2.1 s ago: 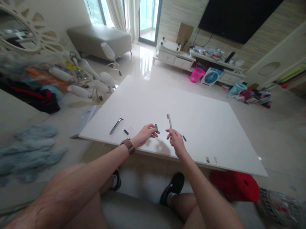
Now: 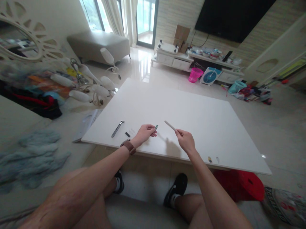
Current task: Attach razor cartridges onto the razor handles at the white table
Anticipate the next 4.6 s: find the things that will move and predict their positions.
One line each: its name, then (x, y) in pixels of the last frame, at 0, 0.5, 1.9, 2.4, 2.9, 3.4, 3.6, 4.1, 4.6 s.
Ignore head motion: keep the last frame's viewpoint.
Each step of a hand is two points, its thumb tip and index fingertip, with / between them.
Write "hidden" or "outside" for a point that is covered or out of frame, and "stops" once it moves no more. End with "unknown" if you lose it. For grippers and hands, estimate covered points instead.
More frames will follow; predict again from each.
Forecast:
small green razor cartridge: (156, 127) (157, 128) (150, 121) (151, 120) (152, 121) (150, 119) (147, 117) (147, 117) (149, 119)
white toothbrush: (171, 127) (168, 129) (164, 138) (162, 139) (154, 143) (169, 135) (161, 133) (154, 152) (168, 158)
left hand: (159, 129)/(157, 130) (160, 130)/(158, 131) (150, 123)/(150, 123) (150, 122)/(150, 122) (152, 123)/(152, 124) (150, 121)/(150, 121) (147, 119)/(147, 119) (148, 119)/(147, 119) (148, 121)/(148, 121)
right hand: (175, 132)/(172, 133) (175, 134)/(172, 132) (171, 144)/(167, 142) (170, 144)/(166, 142) (163, 148)/(161, 146) (174, 139)/(172, 138) (166, 138)/(164, 137) (166, 153)/(162, 153) (176, 155)/(177, 157)

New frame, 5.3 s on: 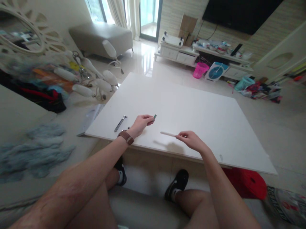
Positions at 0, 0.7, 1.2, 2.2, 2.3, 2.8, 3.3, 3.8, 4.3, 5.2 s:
small green razor cartridge: (155, 117) (159, 123) (160, 125) (159, 125) (159, 125) (160, 126) (159, 128) (160, 126) stops
white toothbrush: (170, 135) (167, 132) (170, 127) (164, 135) (167, 131) (169, 129) (168, 128) (167, 130) (167, 130) (166, 133)
left hand: (156, 118)/(154, 119) (160, 124)/(159, 125) (160, 126)/(160, 127) stops

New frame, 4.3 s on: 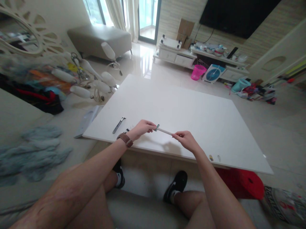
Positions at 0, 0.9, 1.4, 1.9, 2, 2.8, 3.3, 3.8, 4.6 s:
white toothbrush: (165, 132) (165, 134) (167, 130) (162, 138) (163, 136) (167, 130) (164, 135) (164, 134) (166, 132)

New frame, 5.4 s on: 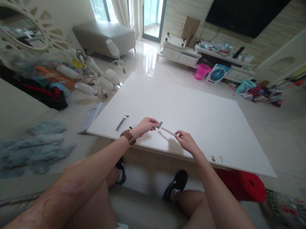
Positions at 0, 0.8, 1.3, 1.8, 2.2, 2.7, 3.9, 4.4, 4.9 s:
small green razor cartridge: (161, 125) (160, 123) (159, 121) (159, 121) (152, 113) (150, 113) (152, 115) (153, 115) (160, 121)
white toothbrush: (169, 132) (173, 139) (168, 134) (157, 158) (169, 132) (160, 134) (154, 137) (162, 145) (173, 124)
left hand: (160, 125)/(160, 126) (160, 124)/(159, 125) (159, 123)/(158, 123) (158, 122)/(158, 123) (152, 114)/(151, 115) (150, 114)/(149, 114) (152, 116)/(151, 116) (153, 116)/(152, 117) (160, 122)/(159, 124)
right hand: (175, 135)/(174, 137) (179, 141)/(179, 143) (173, 137)/(173, 139) (165, 155)/(163, 157) (177, 137)/(173, 136) (168, 138)/(164, 137) (164, 140)/(160, 139) (171, 144)/(170, 146) (179, 128)/(179, 133)

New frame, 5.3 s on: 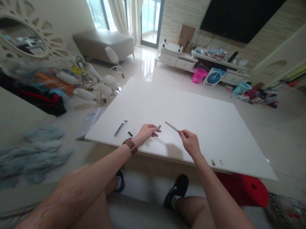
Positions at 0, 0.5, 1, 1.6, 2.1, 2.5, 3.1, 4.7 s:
white toothbrush: (173, 127) (167, 132) (172, 127) (171, 128) (162, 137) (165, 136) (163, 138) (165, 134)
right hand: (178, 132)/(178, 136) (175, 134)/(175, 138) (177, 132)/(178, 137) (177, 132)/(177, 136) (173, 138)/(173, 142) (174, 136)/(175, 140) (172, 138)/(173, 142) (171, 138)/(169, 143)

